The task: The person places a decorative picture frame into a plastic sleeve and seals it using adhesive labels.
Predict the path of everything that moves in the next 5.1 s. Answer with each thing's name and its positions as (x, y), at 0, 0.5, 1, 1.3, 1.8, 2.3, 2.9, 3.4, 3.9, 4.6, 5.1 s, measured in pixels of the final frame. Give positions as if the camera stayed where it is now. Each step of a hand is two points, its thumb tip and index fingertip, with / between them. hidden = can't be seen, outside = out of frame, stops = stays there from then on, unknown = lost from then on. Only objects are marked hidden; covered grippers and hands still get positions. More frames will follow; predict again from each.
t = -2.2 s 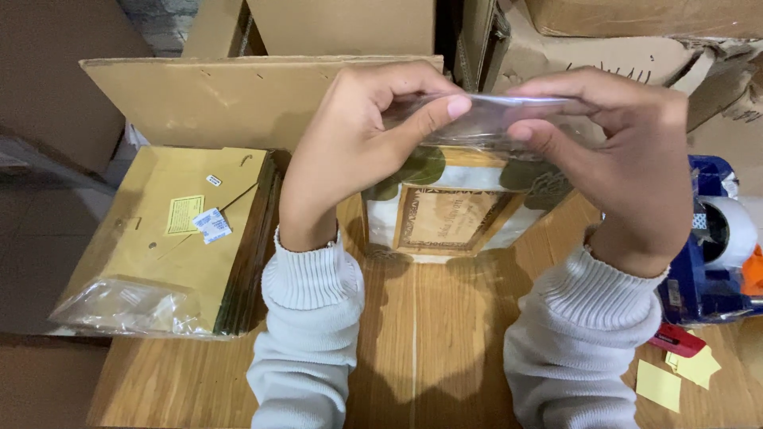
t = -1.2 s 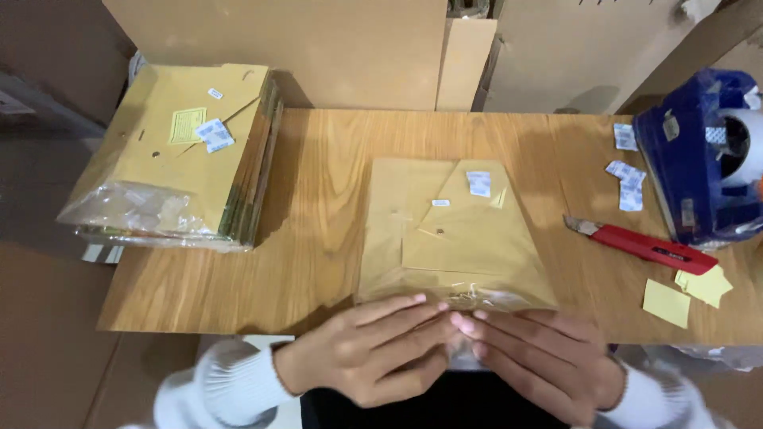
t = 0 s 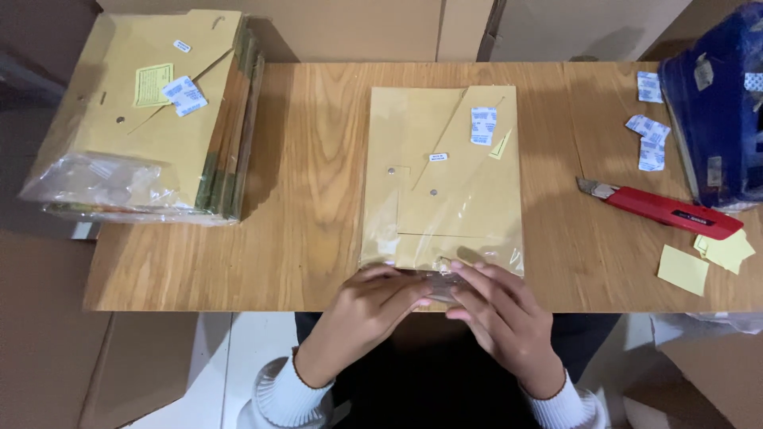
picture frame in clear plastic sleeve: (444, 179) (443, 179) (445, 183) (442, 188) (441, 185) (441, 185) (443, 192) (447, 196) (447, 197) (437, 200) (434, 192)
left hand: (424, 298)/(431, 285) (400, 286)/(390, 268) (381, 286)/(376, 274) (380, 304)/(372, 284) (378, 318)/(374, 301) (376, 296)/(373, 286) (374, 301)/(373, 278) (391, 307)/(397, 309) (392, 318)/(401, 310) (430, 329)/(424, 284) (423, 271)/(415, 263)
right hand: (447, 311)/(453, 285) (469, 270)/(462, 267) (467, 284)/(458, 278) (449, 328)/(451, 316) (447, 322)/(450, 317) (454, 321)/(454, 316) (475, 323)/(467, 322) (490, 324)/(486, 319) (485, 318)/(476, 313) (467, 321)/(455, 305) (461, 275)/(455, 270)

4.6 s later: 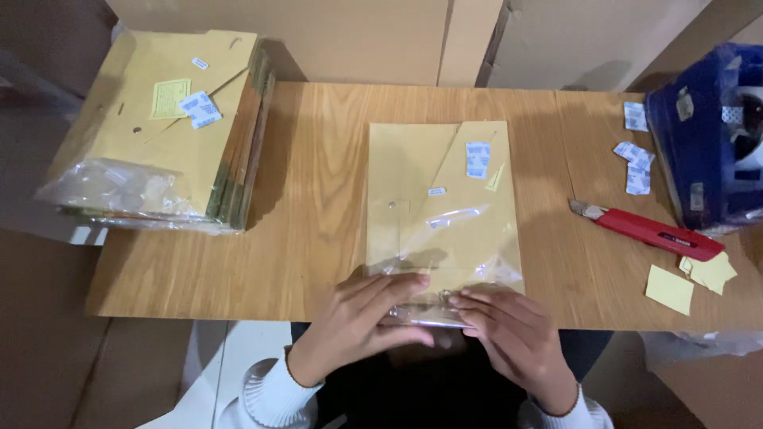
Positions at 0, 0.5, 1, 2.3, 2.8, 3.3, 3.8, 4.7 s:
left hand: (433, 336)/(429, 292) (427, 280)/(419, 273) (442, 345)/(431, 298) (442, 352)/(431, 321) (436, 409)/(445, 319) (447, 377)/(448, 305) (442, 361)/(444, 304) (409, 322)/(393, 307)
right hand: (470, 329)/(457, 314) (463, 285)/(456, 280) (470, 317)/(461, 314) (451, 352)/(439, 319) (462, 372)/(438, 343) (452, 328)/(445, 315) (457, 340)/(447, 324) (446, 311)/(442, 302)

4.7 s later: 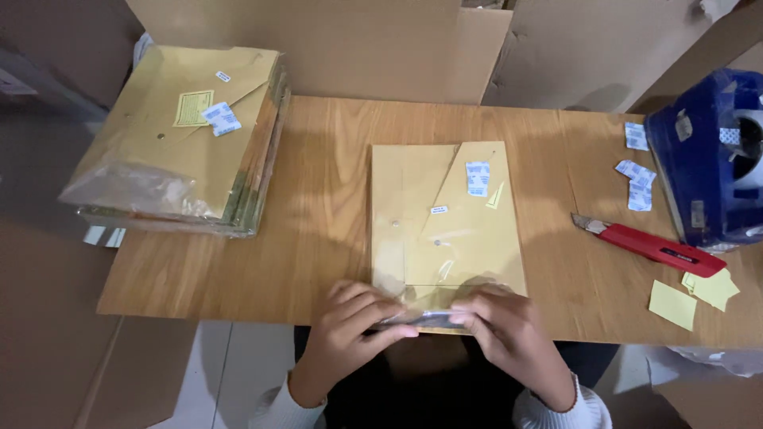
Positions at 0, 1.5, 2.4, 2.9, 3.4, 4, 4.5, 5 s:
left hand: (419, 328)/(404, 313) (404, 301)/(401, 296) (435, 279)/(412, 290) (433, 278)/(430, 246) (428, 277)/(424, 256) (421, 283)/(422, 264) (460, 336)/(448, 292) (457, 330)/(447, 296)
right hand: (456, 319)/(452, 311) (493, 304)/(468, 282) (463, 286)/(466, 295) (463, 282)/(466, 279) (451, 285)/(457, 280) (451, 291)/(464, 289) (450, 286)/(470, 289) (456, 338)/(455, 290)

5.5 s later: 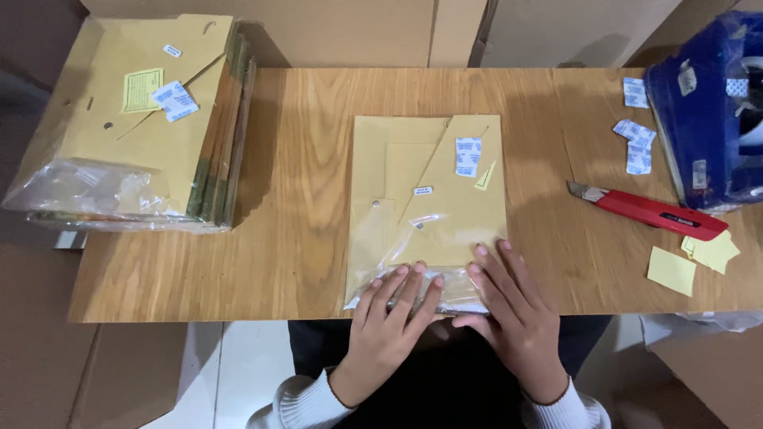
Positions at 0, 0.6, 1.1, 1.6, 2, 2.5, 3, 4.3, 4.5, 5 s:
left hand: (432, 303)/(440, 282) (448, 313)/(441, 283) (431, 292)/(446, 282) (433, 294)/(448, 286) (439, 296)/(451, 286) (439, 297)/(451, 284) (436, 296)/(450, 284) (438, 299)/(450, 284) (439, 304)/(449, 284) (435, 299)/(447, 283)
right hand: (452, 323)/(471, 267) (455, 337)/(462, 296) (519, 334)/(521, 298) outside outside outside outside outside outside outside

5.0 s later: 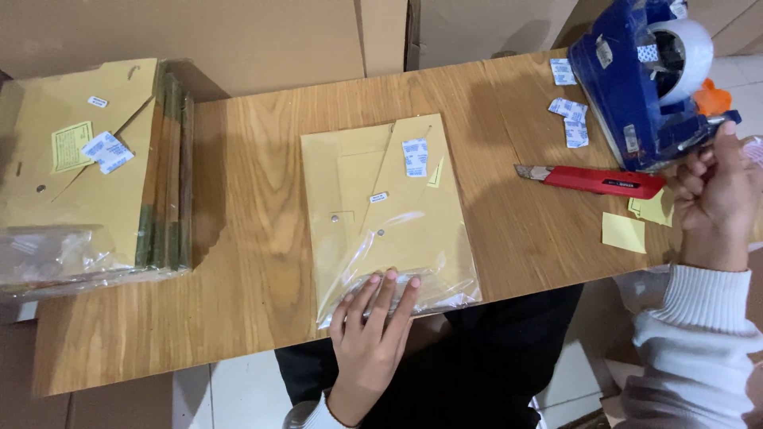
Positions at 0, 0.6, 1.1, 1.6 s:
strip of clear tape: (724, 122) (734, 150) (513, 205) (414, 169)
right hand: (730, 124)/(711, 162) (733, 153)/(714, 170) (517, 209)/(516, 209) (434, 200)/(401, 142)

